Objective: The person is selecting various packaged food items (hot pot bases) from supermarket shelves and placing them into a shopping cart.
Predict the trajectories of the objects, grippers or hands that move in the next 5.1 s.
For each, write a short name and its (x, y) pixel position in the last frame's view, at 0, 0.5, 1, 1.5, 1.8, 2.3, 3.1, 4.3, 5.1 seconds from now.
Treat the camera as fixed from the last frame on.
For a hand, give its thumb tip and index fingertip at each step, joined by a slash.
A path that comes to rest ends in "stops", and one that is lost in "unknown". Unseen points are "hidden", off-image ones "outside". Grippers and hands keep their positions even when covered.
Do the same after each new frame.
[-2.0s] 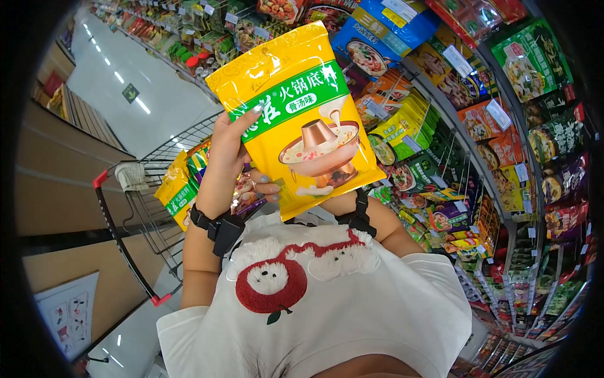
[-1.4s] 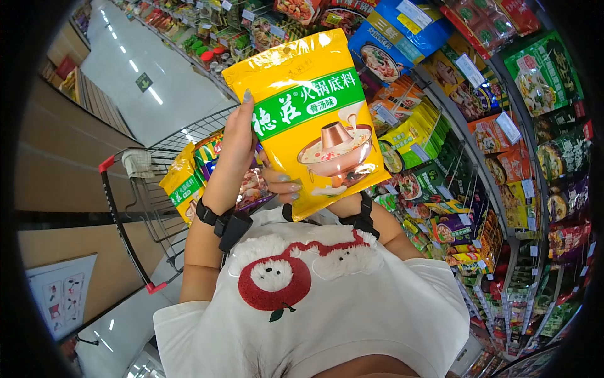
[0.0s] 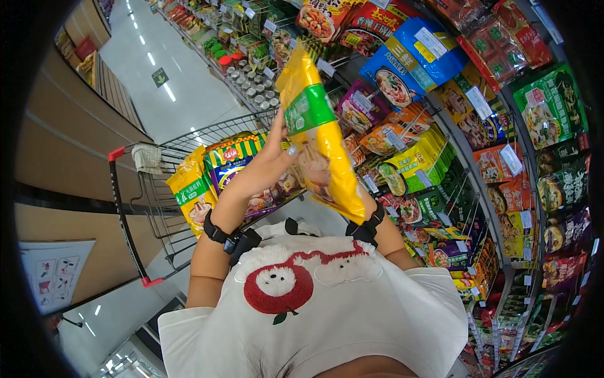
yellow hot pot base packet with green band: (317, 132) (298, 134) (297, 142) (292, 151) (281, 154) (270, 176) (391, 213) (440, 165) (422, 146)
left hand: (298, 148)/(282, 108) (308, 169)/(311, 151) (313, 179)/(315, 155) (309, 180)/(311, 162) (295, 184)/(297, 167) (268, 201)/(271, 188) (399, 251)/(399, 239) (439, 141)/(436, 141) (410, 127)/(405, 117)
right hand: (328, 147)/(309, 155) (335, 131)/(338, 131) (332, 134)/(327, 136) (321, 138)/(317, 145) (310, 142)/(305, 148) (293, 169)/(291, 170) (416, 233)/(418, 228) (448, 194)/(460, 185) (441, 168)/(449, 163)

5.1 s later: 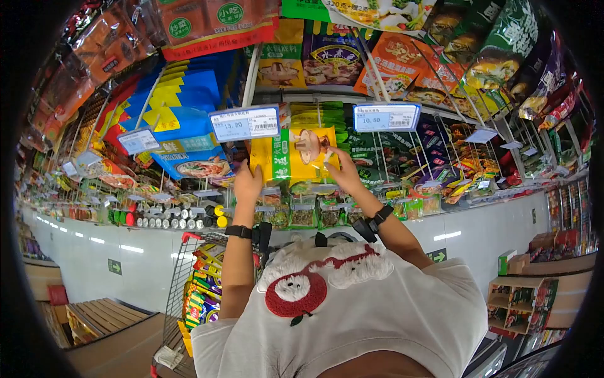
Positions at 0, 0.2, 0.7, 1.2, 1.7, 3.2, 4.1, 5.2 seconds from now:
yellow hot pot base packet with green band: (186, 338) (186, 338) (186, 338) (186, 338) (213, 346) (195, 350) (309, 310) (297, 307)
left hand: (259, 167)/(247, 161) (262, 176)/(246, 167) (280, 272)/(270, 269) (223, 355)/(219, 357) (214, 359)/(220, 352) (190, 370)/(198, 365) (246, 348)/(223, 326) (243, 338)/(235, 329)
right hand: (327, 166)/(332, 149) (336, 168)/(341, 153) (349, 232)/(347, 226) (255, 307)/(251, 305) (211, 345)/(211, 343) (189, 349)/(187, 345) (308, 330)/(285, 347) (326, 327)/(295, 342)

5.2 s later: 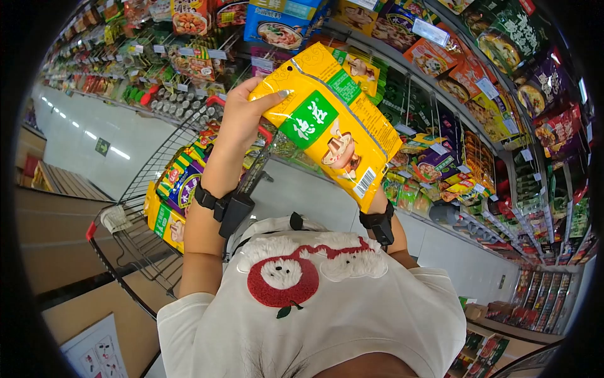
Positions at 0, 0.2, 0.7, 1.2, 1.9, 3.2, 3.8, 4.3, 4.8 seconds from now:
yellow hot pot base packet with green band: (328, 123) (331, 125) (374, 144) (379, 176) (361, 68) (344, 66) stops
left hand: (283, 94)/(280, 85) (288, 96)/(286, 88) (318, 100)/(319, 102) (358, 143)/(370, 150) (345, 64)/(348, 59) (317, 106)/(304, 95) (219, 203)/(197, 206) (176, 244)/(182, 241) (183, 242)/(186, 251)
right hand: (355, 138)/(313, 150) (346, 129)/(299, 147) (381, 151)/(350, 158) (393, 169)/(394, 159) (405, 75)/(409, 76) (392, 115)/(395, 111) (278, 172)/(276, 169) (189, 223)/(185, 216) (175, 220)/(173, 208)

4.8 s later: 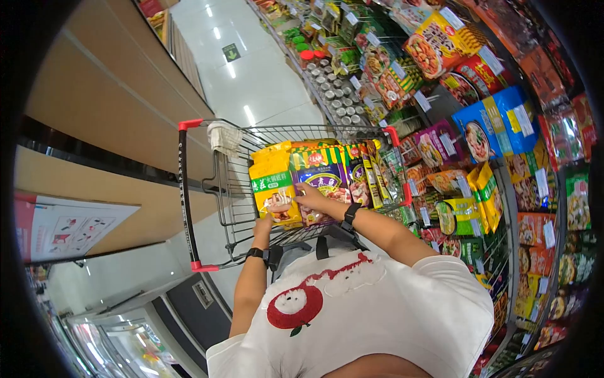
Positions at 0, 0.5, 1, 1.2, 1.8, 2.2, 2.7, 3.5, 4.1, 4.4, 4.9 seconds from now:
yellow hot pot base packet with green band: (275, 186) (275, 185) (272, 187) (274, 184) (284, 187) (320, 193) (406, 234) (475, 272) (472, 258) (471, 257) (461, 252)
left hand: (270, 211)/(260, 217) (268, 198)/(259, 205) (262, 201)/(261, 204) (263, 200)/(266, 204) (262, 189)/(274, 190) (295, 190)/(297, 189) (374, 198)/(369, 186) (471, 250)/(472, 235) (468, 232)/(464, 219) (469, 235)/(464, 220) (459, 228)/(443, 211)
right hand: (294, 199)/(297, 185) (287, 196)/(290, 185) (277, 195)/(284, 190) (276, 195)/(276, 183) (295, 184)/(293, 176) (342, 186)/(337, 185) (412, 239)/(397, 242) (462, 280)/(444, 280) (464, 263)/(453, 261) (464, 265)/(453, 257) (466, 278)/(457, 265)

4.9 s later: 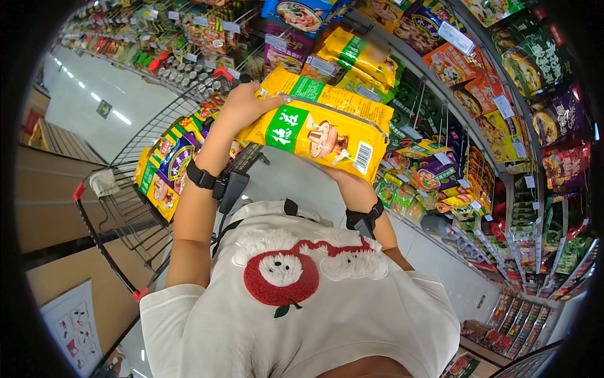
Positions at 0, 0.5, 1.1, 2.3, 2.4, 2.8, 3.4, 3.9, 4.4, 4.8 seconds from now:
yellow hot pot base packet with green band: (319, 125) (326, 123) (310, 109) (324, 127) (337, 116) (365, 73) (350, 67) (358, 66) (358, 61) (358, 60)
left hand: (283, 101)/(262, 98) (291, 104)/(283, 98) (288, 121)/(290, 108) (288, 83)/(287, 69) (302, 75)/(308, 68) (344, 35)/(353, 40) (334, 41)/(326, 39) (346, 40)/(335, 34) (340, 42)/(330, 32) (330, 48)/(323, 32)
right hand: (354, 149)/(328, 142) (357, 151)/(336, 141) (345, 130)/(327, 123) (400, 112)/(376, 94) (406, 105)/(389, 90) (425, 66)/(417, 60) (399, 58)/(402, 56) (398, 59)/(405, 62) (397, 58)/(403, 55) (394, 61)/(401, 55)

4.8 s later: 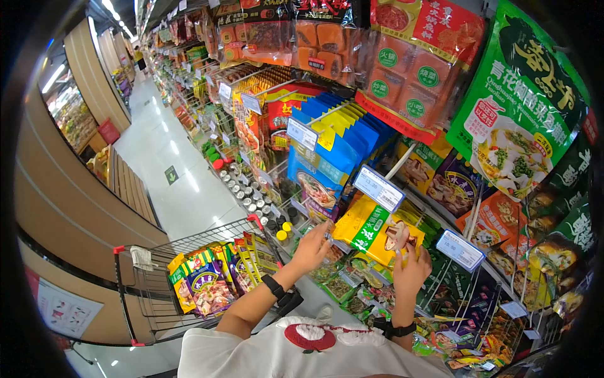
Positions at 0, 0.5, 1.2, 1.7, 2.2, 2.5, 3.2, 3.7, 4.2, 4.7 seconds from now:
yellow hot pot base packet with green band: (180, 283) (180, 283) (180, 283) (189, 283) (190, 282) (188, 282) (182, 280) (167, 277) (155, 275) (150, 255)
left hand: (330, 241)/(328, 220) (310, 247)/(310, 228) (193, 285)/(186, 285) (184, 304)/(192, 306) (185, 309)/(189, 310) (180, 304)/(184, 305) (173, 302)/(179, 301) (153, 287)/(157, 288) (140, 281)/(141, 281) (140, 280)/(137, 276)
right hand: (400, 254)/(412, 244) (385, 252)/(391, 243) (235, 284)/(233, 276) (189, 305)/(191, 305) (183, 306)/(185, 303) (185, 303)/(188, 305) (183, 300)/(190, 304) (175, 280)/(176, 287) (158, 264)/(160, 272) (150, 248)/(149, 247)

